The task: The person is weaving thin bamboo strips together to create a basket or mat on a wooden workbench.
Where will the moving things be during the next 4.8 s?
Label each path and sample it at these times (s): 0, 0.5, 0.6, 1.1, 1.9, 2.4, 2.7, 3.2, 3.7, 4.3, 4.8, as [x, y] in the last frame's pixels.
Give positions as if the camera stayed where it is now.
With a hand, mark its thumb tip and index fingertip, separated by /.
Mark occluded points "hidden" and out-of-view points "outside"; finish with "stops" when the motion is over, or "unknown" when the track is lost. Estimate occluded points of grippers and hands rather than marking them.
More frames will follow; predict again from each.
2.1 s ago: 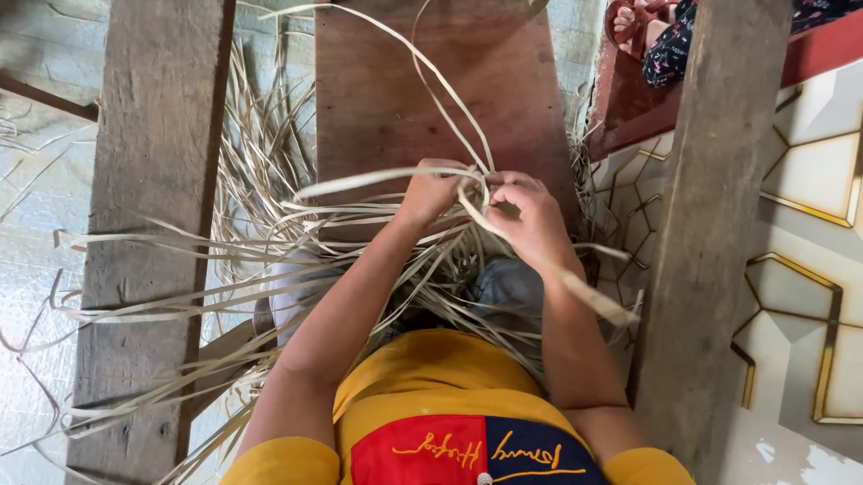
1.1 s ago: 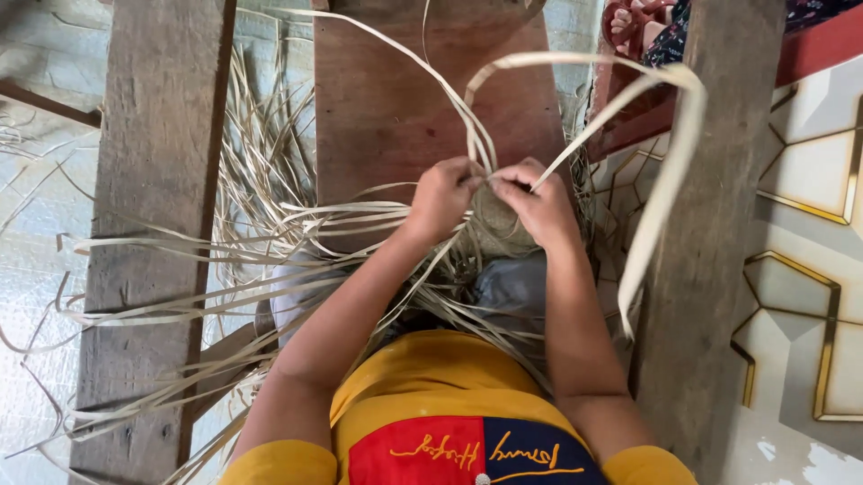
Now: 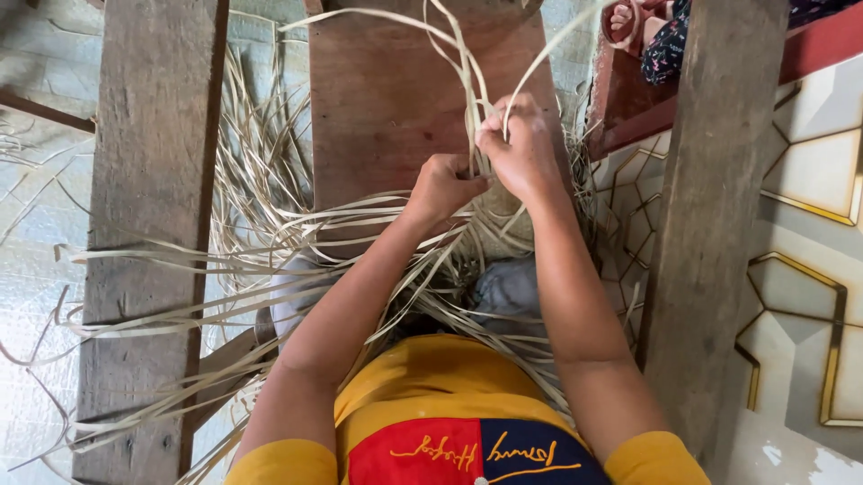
partly woven bamboo basket with loose strips: [499, 220] [493, 225] [493, 227] [498, 225] [501, 217] [503, 226] [485, 233] [480, 235] [485, 233] [493, 232] [492, 229]
left hand: [481, 180]/[477, 179] [484, 190]/[484, 189] [483, 191]/[483, 186] [489, 192]/[481, 190] [469, 80]/[468, 77] [441, 35]/[414, 27] [484, 182]/[485, 180] [504, 156]/[499, 145] [473, 190]/[470, 184] [475, 186]/[477, 191] [458, 146]/[445, 147]
right hand: [482, 138]/[489, 137] [494, 207]/[501, 202] [499, 204]/[508, 194] [481, 154]/[490, 148] [514, 255]/[500, 248] [530, 215]/[531, 198] [472, 205]/[477, 192] [468, 204]/[477, 198] [476, 204]/[484, 193] [488, 199]/[484, 197] [500, 196]/[491, 195]

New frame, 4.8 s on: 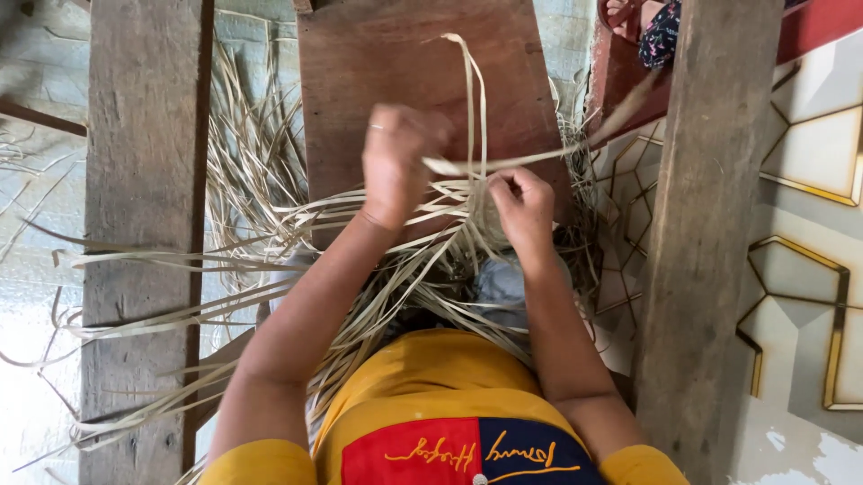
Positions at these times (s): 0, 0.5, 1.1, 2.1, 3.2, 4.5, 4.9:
left hand: [447, 134]/[434, 136] [476, 168]/[457, 156] [476, 183]/[473, 179] [477, 176]/[474, 177] [455, 167]/[448, 165] [447, 165]/[455, 158] [453, 170]/[462, 157]
right hand: [492, 184]/[484, 184] [500, 178]/[491, 180] [489, 177]/[490, 177] [476, 145]/[480, 143] [472, 172]/[470, 170] [450, 154]/[461, 152] [455, 161]/[465, 159]

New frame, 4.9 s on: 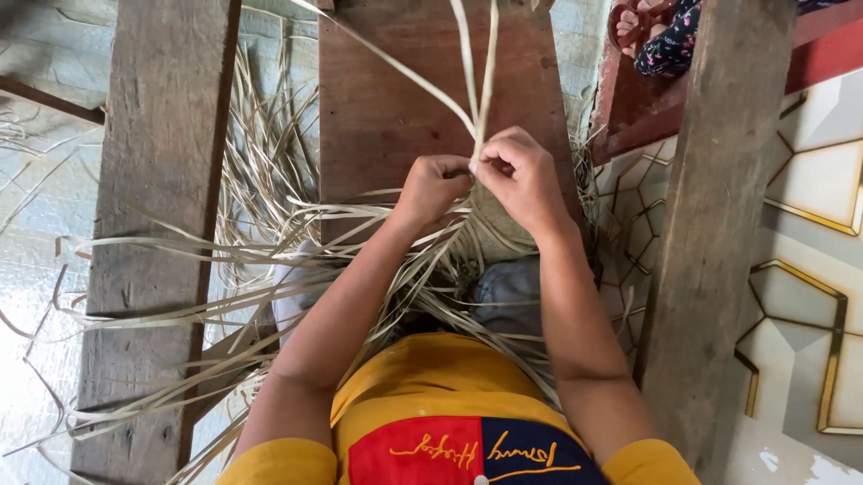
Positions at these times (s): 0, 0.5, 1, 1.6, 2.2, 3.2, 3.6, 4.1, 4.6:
left hand: [466, 176]/[476, 163] [467, 182]/[475, 167] [474, 184]/[481, 171] [478, 178]/[479, 170] [473, 174]/[471, 171] [486, 66]/[477, 72] [483, 145]/[472, 146] [510, 139]/[500, 136] [479, 166]/[476, 163]
right hand: [472, 167]/[482, 165] [495, 188]/[490, 186] [489, 181]/[490, 174] [482, 147]/[484, 140] [492, 212]/[497, 211] [471, 172]/[472, 173] [472, 184]/[478, 172] [480, 187]/[484, 185] [478, 187]/[480, 176]

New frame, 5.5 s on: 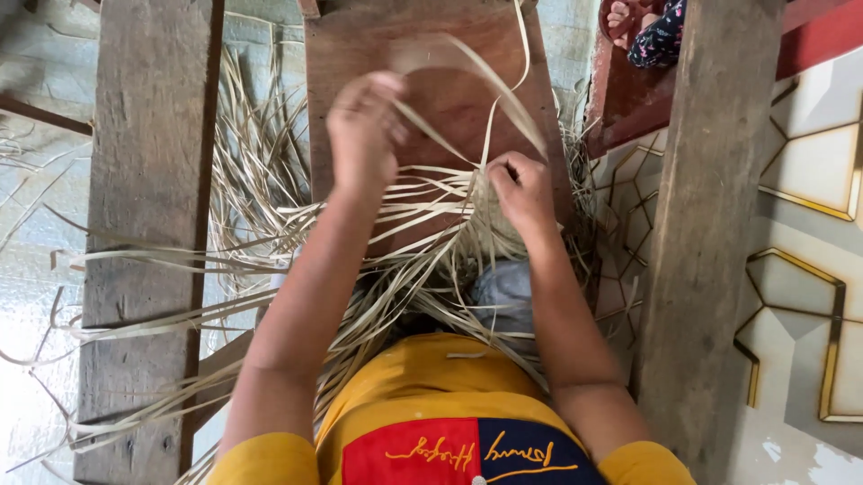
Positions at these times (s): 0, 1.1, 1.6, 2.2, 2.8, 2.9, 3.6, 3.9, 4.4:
left hand: [397, 99]/[400, 106] [478, 175]/[479, 165] [480, 180]/[481, 176] [478, 176]/[481, 169] [463, 175]/[472, 168] [462, 177]/[471, 170] [459, 170]/[461, 166] [464, 163]/[465, 156] [468, 166]/[463, 163]
right hand: [492, 171]/[482, 179] [497, 163]/[494, 160] [493, 174]/[489, 171] [486, 149]/[490, 151] [461, 194]/[461, 178] [464, 176]/[463, 174] [461, 142]/[465, 142] [467, 146]/[482, 147] [451, 120]/[460, 111]

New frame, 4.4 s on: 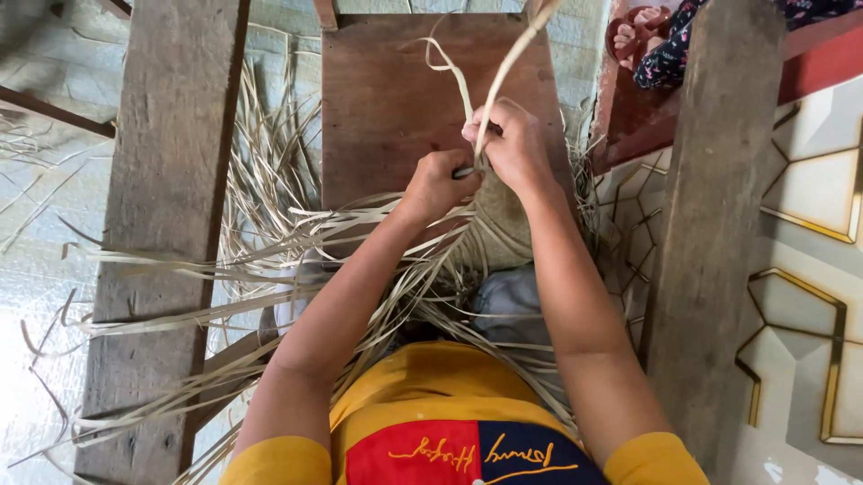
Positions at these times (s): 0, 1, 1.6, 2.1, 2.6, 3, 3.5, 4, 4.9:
left hand: [477, 177]/[471, 174] [481, 186]/[478, 186] [480, 173]/[482, 173] [483, 167]/[481, 165] [492, 161]/[484, 157] [514, 99]/[507, 112] [478, 169]/[480, 171] [490, 179]/[483, 185] [494, 178]/[487, 172]
right hand: [462, 131]/[472, 123] [494, 208]/[505, 205] [588, 79]/[601, 67] [481, 190]/[486, 172] [473, 185]/[473, 179] [475, 183]/[491, 203] [478, 195]/[485, 184] [498, 183]/[491, 184] [505, 174]/[497, 177]

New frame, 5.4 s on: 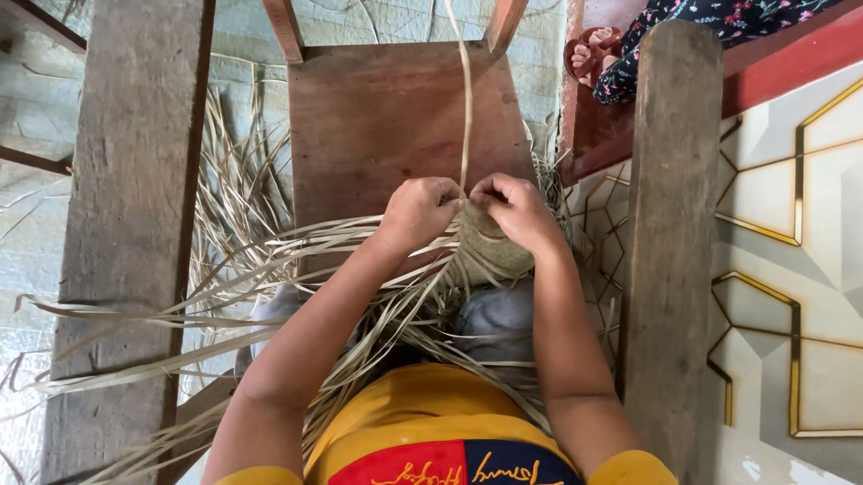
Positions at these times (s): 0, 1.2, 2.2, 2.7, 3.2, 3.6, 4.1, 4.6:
partly woven bamboo basket with loose strips: [489, 244] [485, 242] [465, 236] [464, 240] [467, 239] [464, 240] [462, 243] [462, 234]
left hand: [461, 206]/[462, 201] [454, 202]/[455, 202] [425, 202]/[429, 187] [421, 207]/[426, 197] [445, 218]/[435, 189] [447, 229]/[441, 217] [450, 232]/[441, 221] [440, 190]/[439, 187]
right hand: [478, 199]/[473, 197] [454, 177]/[456, 169] [437, 188]/[434, 189] [425, 190]/[438, 193] [423, 183]/[437, 173] [419, 180]/[435, 175] [425, 172]/[435, 172] [425, 161]/[433, 161]

